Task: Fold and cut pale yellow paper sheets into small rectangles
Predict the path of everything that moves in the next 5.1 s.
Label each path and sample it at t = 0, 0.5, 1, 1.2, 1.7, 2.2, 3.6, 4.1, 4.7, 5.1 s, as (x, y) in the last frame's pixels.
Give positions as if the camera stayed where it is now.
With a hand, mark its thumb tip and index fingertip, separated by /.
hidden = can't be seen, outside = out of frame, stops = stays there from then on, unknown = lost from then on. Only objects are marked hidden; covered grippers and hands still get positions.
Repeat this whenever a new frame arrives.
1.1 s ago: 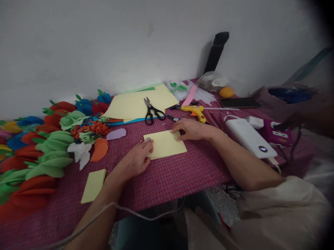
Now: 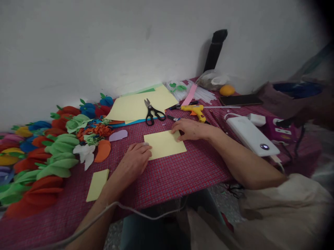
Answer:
left hand: (149, 158)/(151, 158) (144, 165)/(153, 161) (160, 147)/(156, 149) (157, 148)/(163, 142) (163, 147)/(169, 139) (162, 147)/(166, 139) (159, 147)/(167, 136) (159, 146)/(163, 136) (150, 149)/(148, 137) (141, 144)/(141, 133)
right hand: (178, 141)/(172, 134) (178, 140)/(171, 135) (178, 140)/(171, 135) (179, 140)/(172, 135) (178, 140)/(171, 135) (175, 143)/(166, 146) (177, 140)/(171, 132) (168, 139)/(161, 136) (169, 142)/(161, 138) (169, 142)/(162, 139)

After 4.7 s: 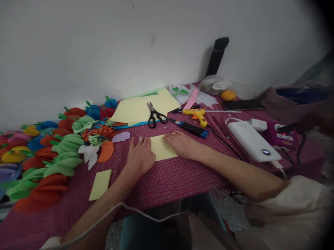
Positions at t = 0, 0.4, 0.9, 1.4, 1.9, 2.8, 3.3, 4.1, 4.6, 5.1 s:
folded pale yellow paper sheet: (167, 147) (165, 147) (165, 147) (165, 147) (167, 145) (179, 124) (196, 137) (197, 146) (163, 178) (160, 178)
left hand: (152, 151)/(150, 140) (143, 146)/(143, 135) (164, 147)/(162, 137) (163, 151)/(158, 138) (150, 157)/(142, 141) (170, 186)/(168, 160) (152, 151)/(145, 136) (151, 169)/(146, 149) (159, 154)/(159, 155) (160, 159)/(159, 159)
right hand: (170, 144)/(163, 140) (170, 145)/(164, 141) (167, 143)/(161, 137) (164, 153)/(164, 136) (168, 140)/(164, 130) (181, 119)/(179, 122) (201, 131)/(195, 122) (204, 142)/(198, 135) (164, 175)/(158, 171) (160, 162)/(167, 171)

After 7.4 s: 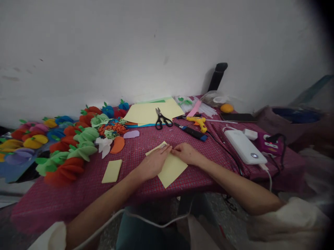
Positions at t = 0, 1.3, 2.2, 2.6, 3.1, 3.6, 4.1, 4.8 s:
black and blue utility knife: (191, 132) hidden (210, 189) (206, 195) (199, 201) (194, 198) (196, 188) (200, 178)
left hand: (165, 157)/(172, 148) (168, 192)/(173, 168) (165, 190)/(173, 172) (160, 185)/(172, 170) (161, 184)/(172, 170) (163, 179)/(167, 181) (169, 178)/(171, 172) (187, 185)/(188, 162)

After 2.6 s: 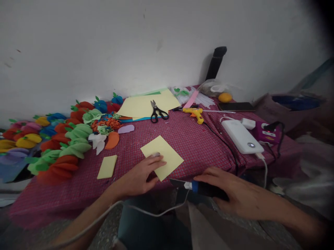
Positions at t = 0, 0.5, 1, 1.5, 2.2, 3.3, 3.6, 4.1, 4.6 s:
black and blue utility knife: (199, 187) (192, 193) (187, 191) (189, 180) (194, 170) (191, 166) (194, 164) (194, 165) (191, 163)
left hand: (155, 179)/(167, 163) (156, 178)/(167, 163) (158, 173)/(162, 174) (163, 172)/(166, 165) (181, 177)/(183, 154) unknown
right hand: (219, 199)/(195, 180) (215, 205)/(187, 186) (206, 202)/(183, 185) (208, 192)/(185, 174) (211, 183)/(193, 166) (207, 178)/(190, 162) (210, 176)/(193, 161) (210, 176)/(193, 161) (207, 174)/(190, 159)

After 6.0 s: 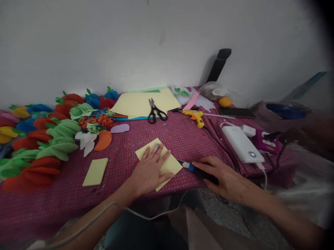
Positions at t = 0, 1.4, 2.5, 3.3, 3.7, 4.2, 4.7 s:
black and blue utility knife: (195, 169) (187, 165) (187, 160) (183, 159) (184, 157) (179, 155) (181, 153)
right hand: (210, 179)/(192, 164) (200, 173)/(185, 160) (198, 169)/(184, 156) (195, 166)/(181, 154) (196, 164)/(182, 152) (190, 162)/(177, 150) (192, 160)/(179, 149)

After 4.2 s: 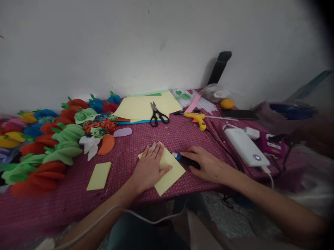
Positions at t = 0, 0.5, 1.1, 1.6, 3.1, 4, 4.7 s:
black and blue utility knife: (182, 159) (183, 157) (179, 155) (182, 155) (214, 183) (205, 175) (181, 161)
right hand: (193, 166)/(179, 154) (195, 164)/(182, 152) (189, 161)/(178, 150) (193, 163)/(181, 151) (233, 193)/(211, 178) (223, 185)/(203, 170) (192, 167)/(179, 155)

